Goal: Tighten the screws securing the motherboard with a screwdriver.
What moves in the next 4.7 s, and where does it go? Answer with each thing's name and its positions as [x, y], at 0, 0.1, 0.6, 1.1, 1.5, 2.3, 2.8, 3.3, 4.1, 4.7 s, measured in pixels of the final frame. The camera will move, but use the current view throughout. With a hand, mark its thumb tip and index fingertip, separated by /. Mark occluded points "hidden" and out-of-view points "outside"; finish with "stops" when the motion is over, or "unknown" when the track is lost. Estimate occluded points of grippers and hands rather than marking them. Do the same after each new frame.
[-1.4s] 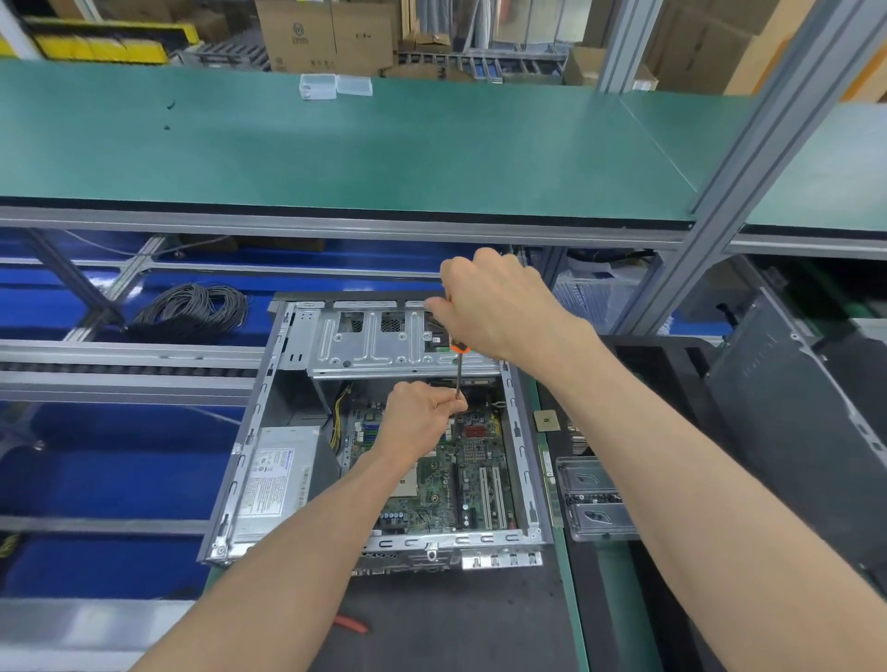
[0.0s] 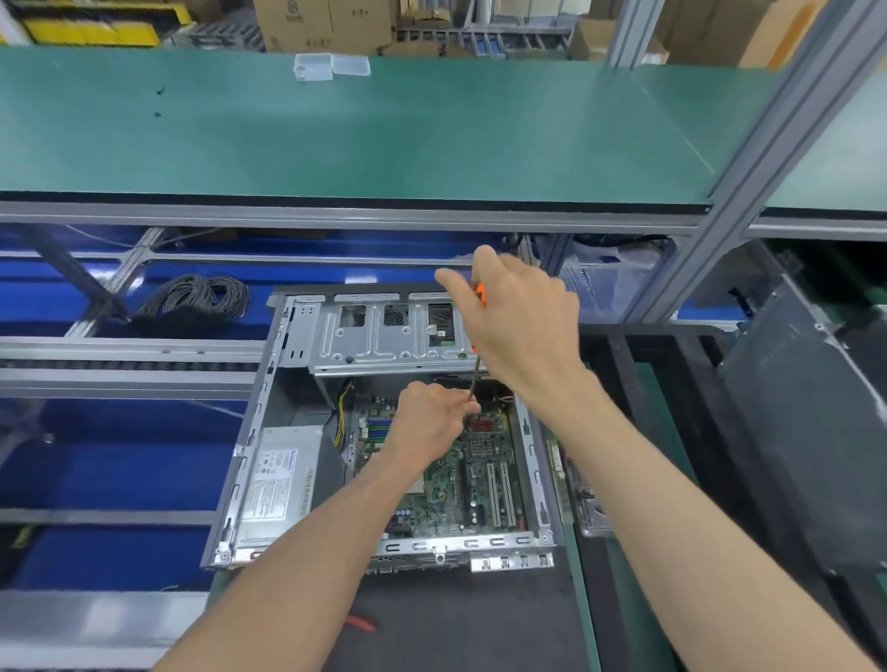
left hand: [469, 394]/[470, 401] [466, 393]/[467, 400] [476, 395]/[465, 410] [471, 397]/[470, 400] [474, 402]/[467, 414] [471, 402]/[472, 405] [475, 400]/[471, 402] [471, 398]/[470, 396] [479, 379]/[477, 380] [482, 390]/[481, 388]
right hand: [451, 266]/[487, 287] [451, 276]/[482, 282] [445, 250]/[472, 316] [456, 243]/[476, 306] [468, 249]/[488, 312] [464, 256]/[469, 310] [461, 246]/[453, 276] [455, 271]/[441, 275] [469, 318]/[452, 294] [450, 301]/[486, 288]

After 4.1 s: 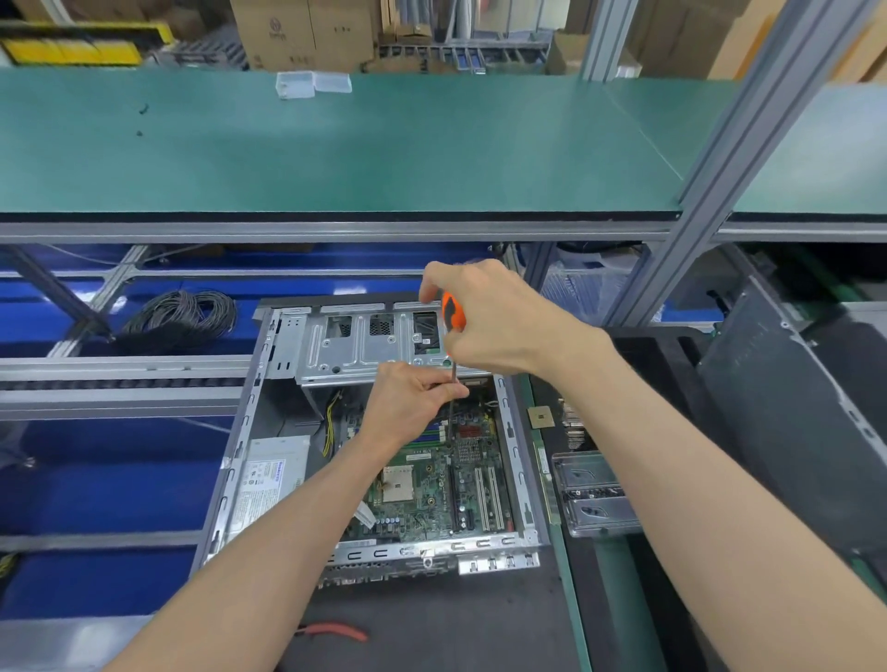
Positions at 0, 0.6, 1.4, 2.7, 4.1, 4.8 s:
orange and black screwdriver: [453, 346] [466, 355] [455, 359] [459, 361] [478, 353] [491, 342]
left hand: [462, 382]/[460, 384] [466, 394]/[465, 392] [456, 401]/[458, 402] [459, 405]/[455, 408] [442, 444]/[445, 433] [453, 447]/[439, 436]
right hand: [448, 323]/[431, 301] [429, 308]/[464, 294] [435, 339]/[444, 326] [460, 330]/[441, 331] [483, 330]/[465, 324] [494, 310]/[483, 295]

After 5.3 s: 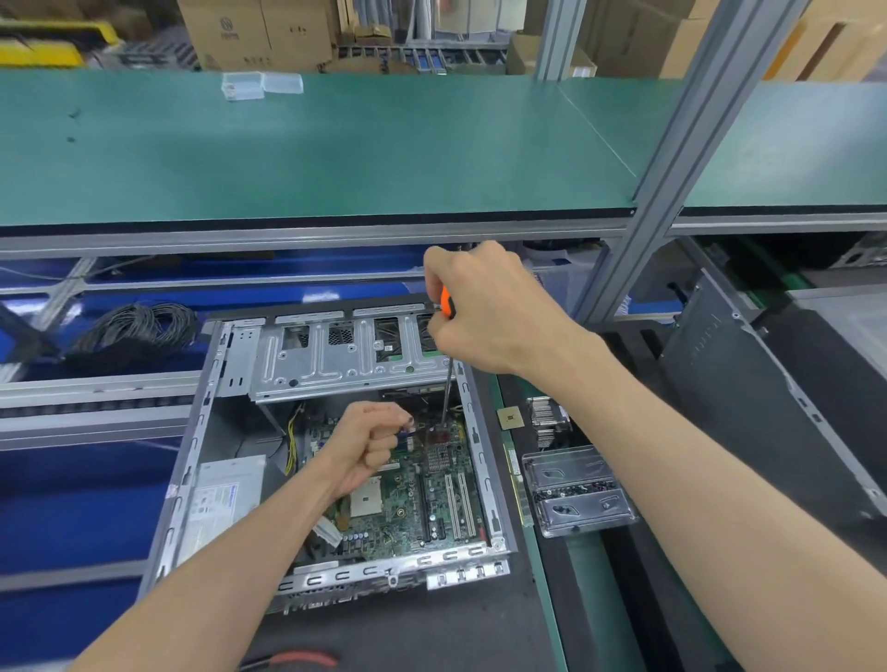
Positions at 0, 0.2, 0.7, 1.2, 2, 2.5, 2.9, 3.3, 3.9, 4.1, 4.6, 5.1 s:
orange and black screwdriver: [450, 348] [448, 357] [447, 370] stops
left hand: [408, 420]/[403, 426] [379, 415]/[372, 422] [397, 408]/[385, 427] [460, 417]/[458, 410] stops
right hand: [452, 310]/[443, 294] [445, 317]/[438, 300] [448, 328]/[445, 310] [446, 327]/[441, 307] [451, 331]/[448, 313] [448, 330]/[448, 312] [449, 328]/[451, 313] [437, 328]/[444, 313] [437, 322]/[444, 308] [436, 323]/[442, 308] [437, 318]/[446, 307] [429, 317]/[451, 305]

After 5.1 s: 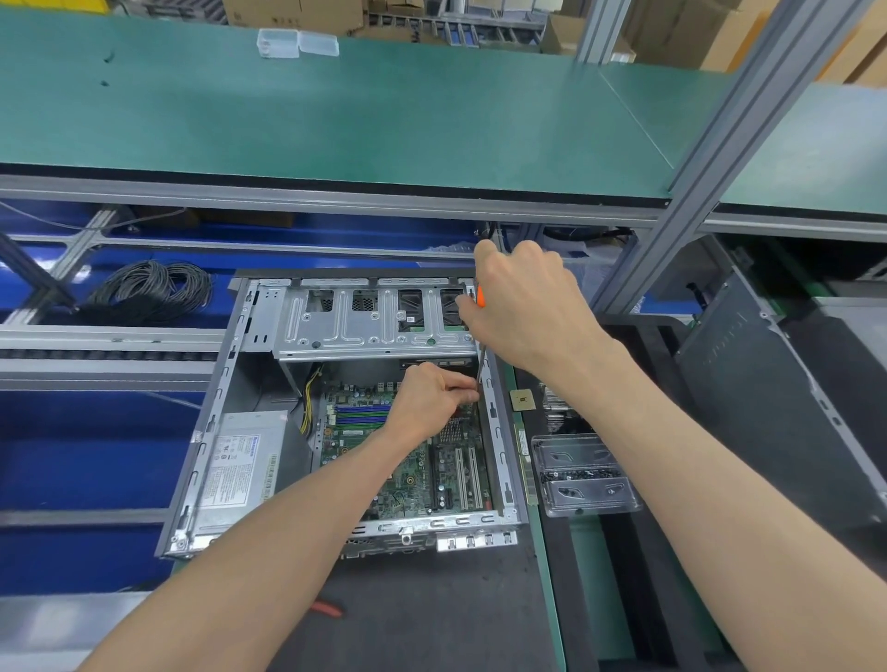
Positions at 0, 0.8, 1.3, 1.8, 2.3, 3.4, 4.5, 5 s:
left hand: [473, 392]/[475, 381] [470, 393]/[476, 385] [473, 392]/[480, 385] [478, 391]/[476, 389] [476, 390]/[468, 401] [448, 436]/[464, 412] [463, 421]/[460, 408] [469, 418]/[457, 412]
right hand: [467, 286]/[492, 275] [470, 293]/[492, 285] [454, 293]/[489, 282] [438, 292]/[479, 276] [452, 296]/[473, 285] [482, 339]/[455, 326] [450, 294]/[485, 283] [468, 295]/[481, 288]

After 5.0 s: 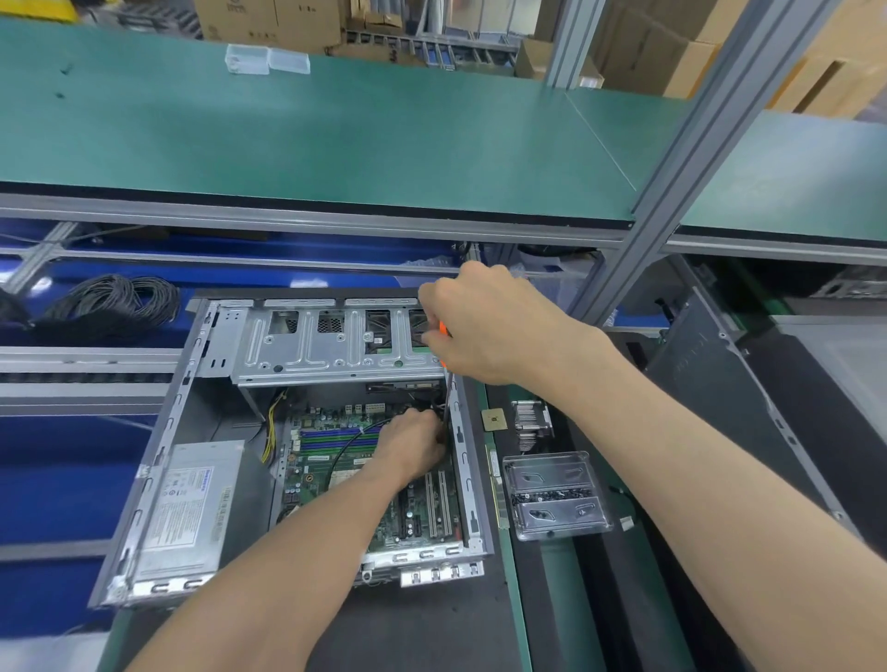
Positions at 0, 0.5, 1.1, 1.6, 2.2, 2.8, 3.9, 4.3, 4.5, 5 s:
orange and black screwdriver: [449, 364] [445, 372] [445, 374] [453, 365] [449, 373] [454, 348] [440, 290] [400, 323] [388, 335] [369, 332]
left hand: [439, 441]/[427, 434] [436, 439]/[426, 427] [435, 441]/[425, 430] [436, 441]/[429, 433] [443, 440]/[430, 433] [442, 443]/[430, 438] [353, 419]/[340, 429] [325, 403]/[308, 425] [343, 400]/[352, 422] [385, 421]/[387, 416]
right hand: [428, 322]/[442, 314] [436, 336]/[430, 328] [436, 359]/[419, 335] [431, 329]/[434, 298] [447, 346]/[430, 325] [451, 318]/[438, 283] [451, 229]/[470, 198] [400, 265]/[415, 235] [387, 280]/[392, 246] [344, 305]/[377, 301]

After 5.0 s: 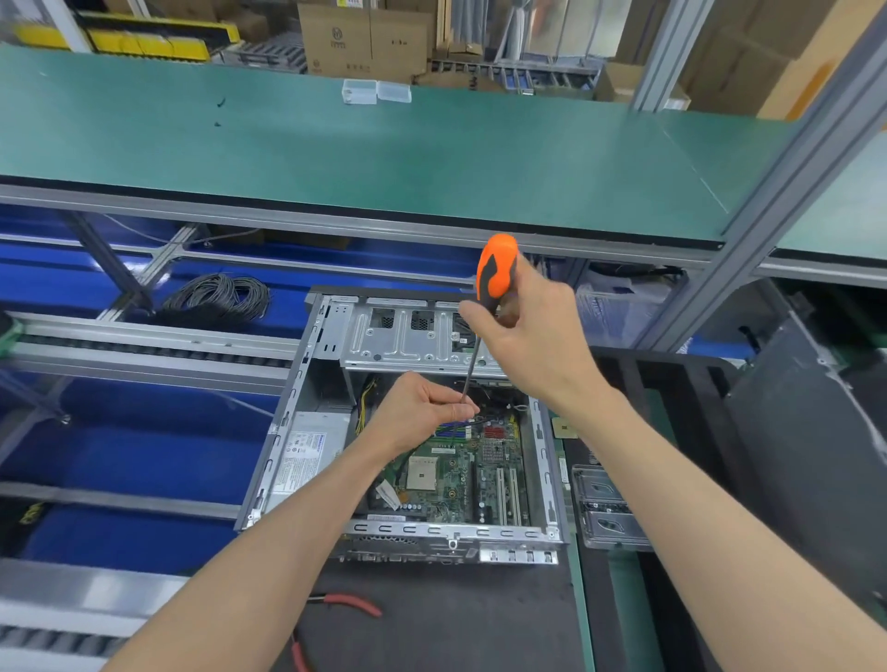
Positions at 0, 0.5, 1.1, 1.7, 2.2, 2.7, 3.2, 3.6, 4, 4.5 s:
orange and black screwdriver: [484, 321] [511, 311] [630, 262] [668, 382] [716, 436] [671, 396] [572, 398] [560, 391] [522, 375] [522, 402]
left hand: [474, 409]/[478, 404] [490, 395]/[488, 405] [595, 395]/[600, 406] [621, 431]/[622, 447] [663, 443]/[636, 477] [612, 402]/[623, 406] [385, 376]/[399, 367] [368, 355]/[370, 334] [417, 316]/[389, 323] [413, 316]/[398, 330]
right hand: [466, 297]/[493, 295] [492, 280]/[510, 300] [613, 205]/[636, 231] [634, 343]/[659, 362] [687, 388]/[706, 408] [632, 355]/[652, 371] [514, 372]/[512, 363] [514, 362]/[520, 359] [493, 357]/[500, 363] [494, 371]/[502, 389]

